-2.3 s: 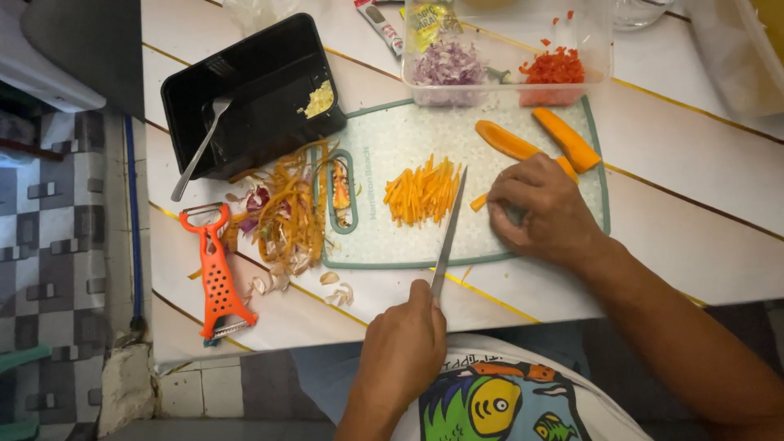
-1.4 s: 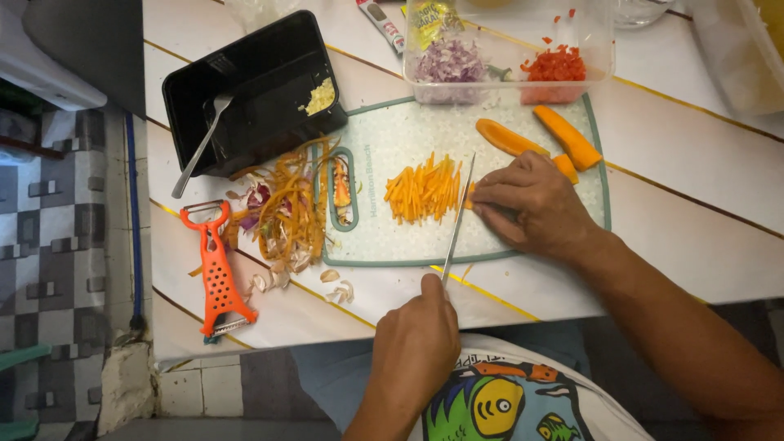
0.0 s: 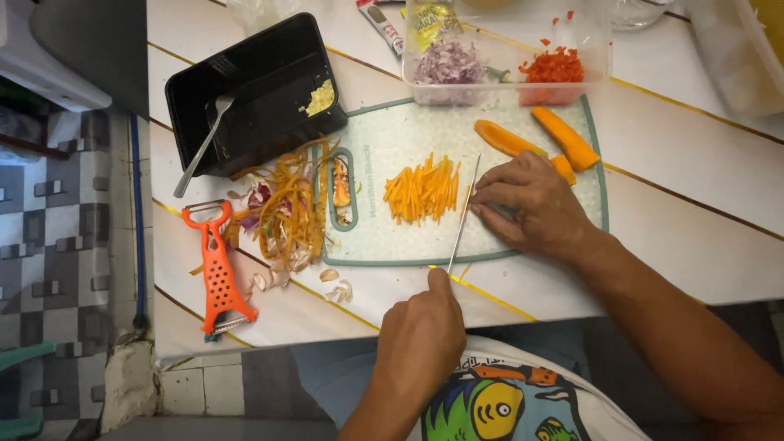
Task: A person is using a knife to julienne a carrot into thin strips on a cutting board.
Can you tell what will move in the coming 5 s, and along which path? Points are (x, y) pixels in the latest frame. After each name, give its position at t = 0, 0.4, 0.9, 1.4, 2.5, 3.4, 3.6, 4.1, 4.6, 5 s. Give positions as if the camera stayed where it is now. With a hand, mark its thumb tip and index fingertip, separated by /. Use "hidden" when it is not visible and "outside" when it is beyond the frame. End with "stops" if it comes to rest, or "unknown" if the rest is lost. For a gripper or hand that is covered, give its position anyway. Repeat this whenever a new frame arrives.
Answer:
left hand: (440, 304)/(441, 301) (444, 284)/(446, 289) (450, 292)/(445, 297) (445, 285)/(439, 291) (437, 294)/(431, 300) (439, 289)/(432, 294) (440, 285)/(434, 294) (438, 290)/(433, 293) (447, 299)/(441, 300) (438, 295)/(443, 289)

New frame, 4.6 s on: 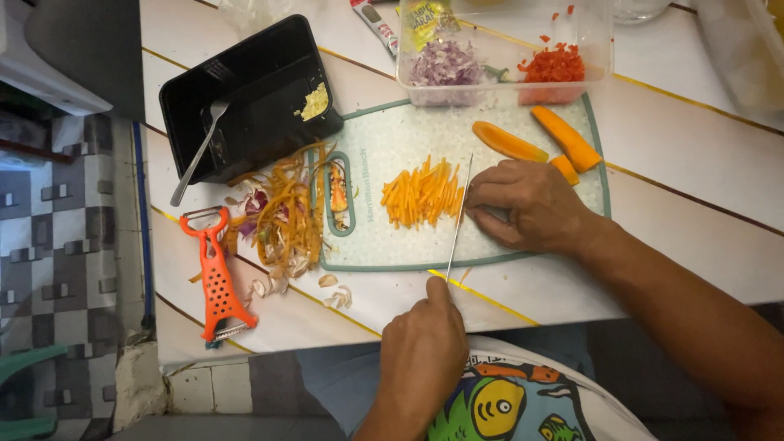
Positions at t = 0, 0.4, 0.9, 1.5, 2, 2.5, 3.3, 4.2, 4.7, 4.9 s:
kitchen knife: (456, 236) (456, 230) (458, 230) (456, 228) (460, 229) (448, 232) (447, 249) (361, 268) (363, 268) (387, 261)
small carrot piece: (462, 200) (465, 202) (465, 203) (468, 205) (465, 205) hidden hidden hidden (468, 185) (478, 197)
left hand: (449, 306)/(442, 307) (440, 303)/(444, 296) (449, 299)/(445, 301) (449, 292)/(446, 299) (441, 304)/(447, 299) (441, 290)/(433, 295) (432, 306)/(423, 303) (376, 326)/(376, 332) (378, 325)/(378, 333) (398, 322)/(397, 328)
right hand: (473, 209)/(470, 208) (471, 209)/(471, 209) (472, 208)/(469, 208) (471, 209)/(467, 209) (470, 210)/(469, 208) (468, 212)/(465, 208) (487, 206)/(447, 207) (400, 218)/(418, 226) (482, 191)/(485, 191) (492, 208)/(500, 206)

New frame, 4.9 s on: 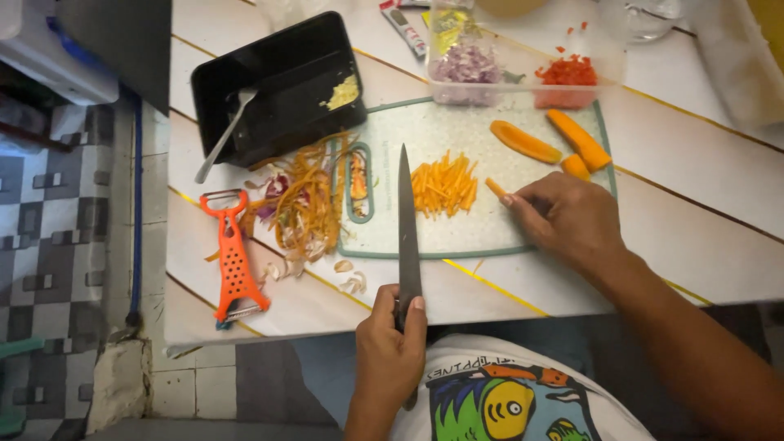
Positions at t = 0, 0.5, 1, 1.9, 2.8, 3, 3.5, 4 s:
kitchen knife: (409, 243) (435, 245) (445, 244) (466, 258) (461, 245) (464, 231) (469, 223) (472, 221)
left hand: (418, 301)/(415, 308) (438, 298)/(436, 307) (444, 298)/(437, 299) (461, 312)/(450, 315) (458, 297)/(448, 306) (457, 292)/(452, 300) (462, 288)/(459, 292) (463, 288)/(461, 286)
right hand: (510, 199)/(516, 198) (505, 213)/(489, 201) (480, 200)/(481, 191) (493, 200)/(495, 184) (492, 207)/(491, 193) (497, 196)/(492, 185) stops

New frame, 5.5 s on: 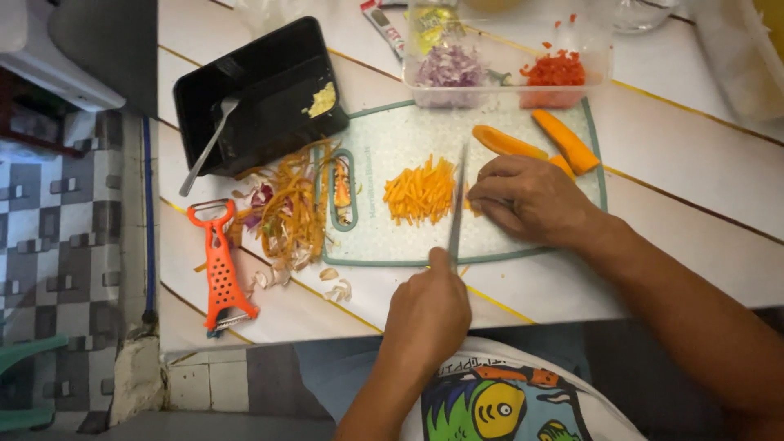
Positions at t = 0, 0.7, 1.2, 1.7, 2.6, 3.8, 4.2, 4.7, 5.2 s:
left hand: (449, 280)/(448, 282) (448, 295)/(451, 286) (450, 285)/(446, 293) (453, 285)/(447, 289) (451, 293)/(444, 299) (451, 287)/(448, 289) (452, 296)/(448, 297) (452, 288)/(448, 293) (450, 297)/(450, 291)

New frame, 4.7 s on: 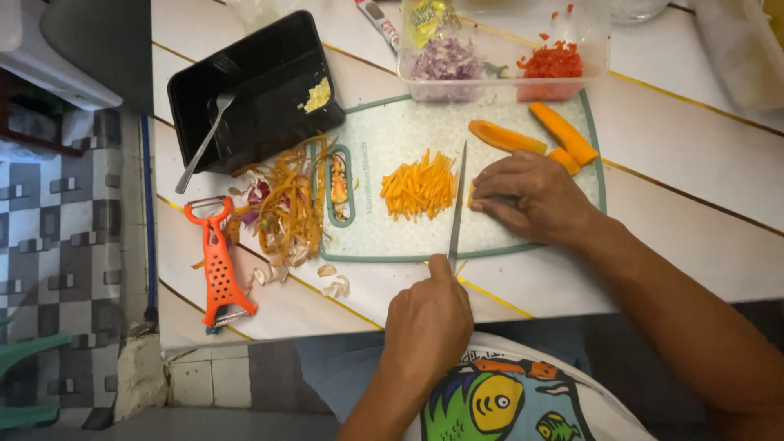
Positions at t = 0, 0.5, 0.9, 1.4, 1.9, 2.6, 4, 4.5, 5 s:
kitchen knife: (456, 223) (463, 223) (459, 220) (464, 220) (464, 222) (468, 224) (413, 238) (391, 248) (407, 246)
flat carrot slice: (507, 138) (507, 138) (507, 138) (507, 138) (507, 138) (507, 138) (507, 138) (499, 139) (502, 200)
left hand: (451, 284)/(447, 289) (449, 293)/(448, 287) (454, 281)/(450, 286) (450, 282)/(449, 283) (455, 286)/(448, 287) (450, 294)/(453, 286) (413, 301)/(402, 294) (398, 301)/(396, 302) (411, 302)/(415, 304)
right hand: (470, 205)/(473, 198) (470, 203)/(471, 196) (474, 203)/(475, 196) (472, 204)/(473, 197) (474, 203)/(476, 196) (475, 204)/(479, 202) (523, 159)/(506, 125) (512, 156)/(505, 137) (534, 189)/(510, 168)

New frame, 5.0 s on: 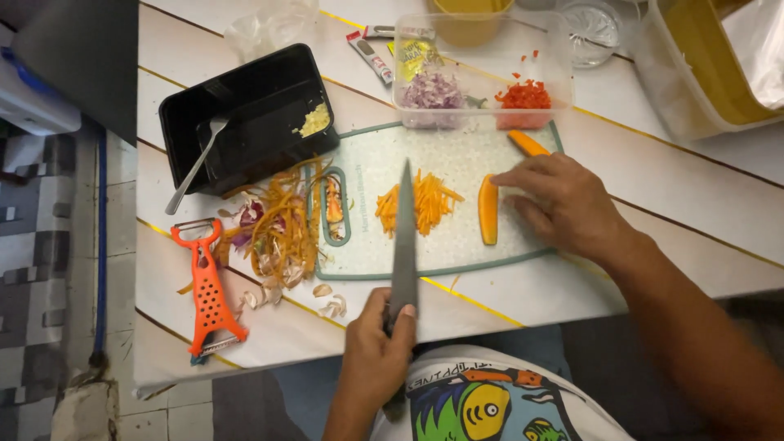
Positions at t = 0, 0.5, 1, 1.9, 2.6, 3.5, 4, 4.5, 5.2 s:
kitchen knife: (404, 255) (432, 247) (407, 251) (453, 245) (480, 251) (480, 250) (476, 241) (415, 272) (423, 272)
flat carrot slice: (489, 209) (479, 213) (483, 217) (488, 224) (490, 224) (488, 224) (462, 214) (462, 214) (478, 214)
cut half of carrot slice: hidden hidden hidden hidden hidden hidden (508, 212) (507, 205) (505, 195)
left hand: (411, 307)/(414, 310) (416, 312)/(411, 302) (379, 308)/(383, 290) (451, 312)/(443, 312) (466, 318)/(464, 315) (453, 330)/(462, 311) (460, 301)/(460, 299) (419, 323)/(409, 327) (423, 326)/(416, 334)
right hand: (516, 199)/(496, 181) (494, 201)/(471, 198) (445, 202)/(416, 206) (502, 236)/(498, 211) (501, 246)/(505, 215) (498, 237)/(496, 217) (504, 224)/(503, 203) (499, 210)/(479, 198) (488, 214)/(483, 205)

